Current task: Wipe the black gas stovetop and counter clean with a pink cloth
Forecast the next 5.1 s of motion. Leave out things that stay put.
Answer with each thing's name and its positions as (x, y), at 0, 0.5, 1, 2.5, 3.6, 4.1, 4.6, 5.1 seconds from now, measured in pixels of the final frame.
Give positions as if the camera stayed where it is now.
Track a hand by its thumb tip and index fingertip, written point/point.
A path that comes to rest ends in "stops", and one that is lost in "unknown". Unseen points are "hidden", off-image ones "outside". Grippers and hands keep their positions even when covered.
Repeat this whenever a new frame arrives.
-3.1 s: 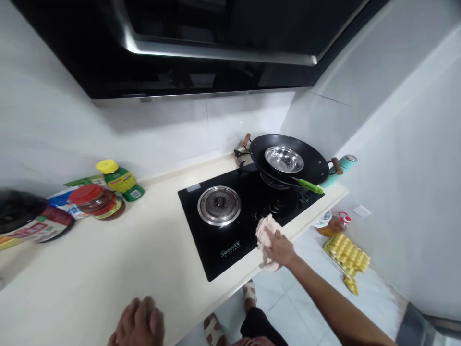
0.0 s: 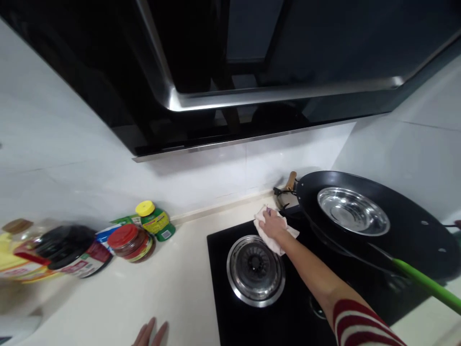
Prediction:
pink cloth: (274, 230) (266, 217) (206, 236) (295, 268) (201, 234) (163, 305) (244, 228) (211, 273)
right hand: (261, 221)/(263, 213) (258, 209)/(268, 204) (191, 239)/(196, 226) (293, 267)/(285, 258) (191, 241)/(197, 225) (164, 320)/(159, 307) (241, 224)/(238, 217) (202, 290)/(205, 271)

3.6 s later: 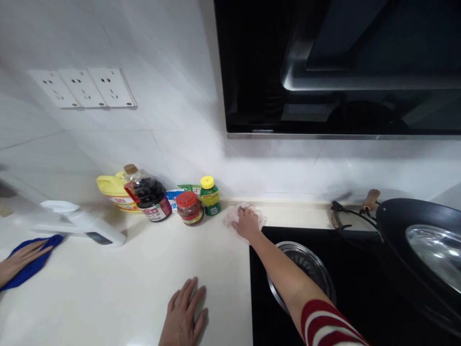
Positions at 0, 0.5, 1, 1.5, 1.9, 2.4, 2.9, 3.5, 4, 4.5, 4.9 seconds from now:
pink cloth: (243, 218) (205, 266) (289, 229) (250, 258) (276, 313) (323, 329) (320, 311) (320, 250) (291, 236) (287, 235) (264, 262)
right hand: (234, 221)/(240, 209) (204, 278)/(201, 266) (288, 223)/(284, 216) (240, 269)/(244, 254) (273, 333)/(272, 307) outside/(320, 334) (314, 317)/(312, 301) (313, 255)/(305, 251) (290, 243)/(280, 242) (290, 229)/(294, 225) (255, 253)/(262, 244)

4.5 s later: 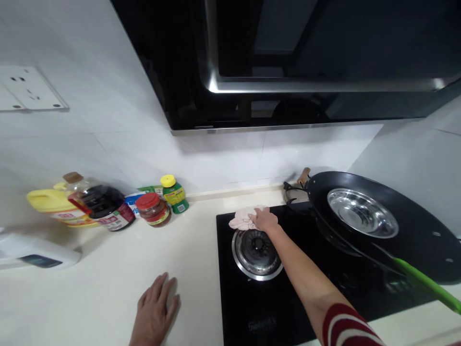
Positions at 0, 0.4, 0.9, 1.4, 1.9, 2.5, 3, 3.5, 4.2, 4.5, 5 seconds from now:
pink cloth: (249, 218) (229, 245) (254, 290) (293, 280) (289, 272) (290, 249) (261, 216) (227, 270) (249, 244) (249, 236) (269, 260)
right hand: (250, 212)/(255, 209) (220, 239)/(227, 231) (245, 292)/(242, 287) (282, 275)/(277, 276) (286, 278)/(288, 256) (282, 251)/(281, 233) (249, 224)/(250, 217) (227, 283)/(229, 282) (244, 250)/(241, 237) (250, 232)/(250, 226) (266, 262)/(263, 254)

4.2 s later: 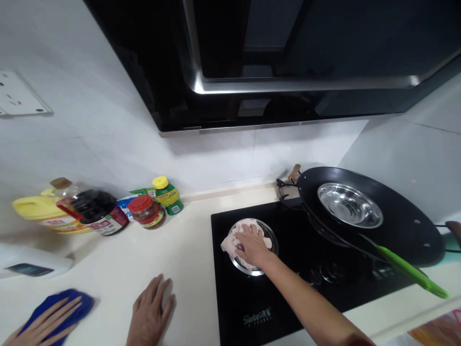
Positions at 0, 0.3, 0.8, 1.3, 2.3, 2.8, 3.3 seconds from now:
pink cloth: (243, 241) (243, 233) (262, 256) (206, 308) (258, 301) (286, 248) (252, 211)
right hand: (238, 248)/(236, 235) (245, 229)/(244, 224) (260, 258)/(258, 250) (206, 299)/(207, 297) (254, 311)/(247, 292) (280, 241)/(277, 233) (240, 212)/(241, 204)

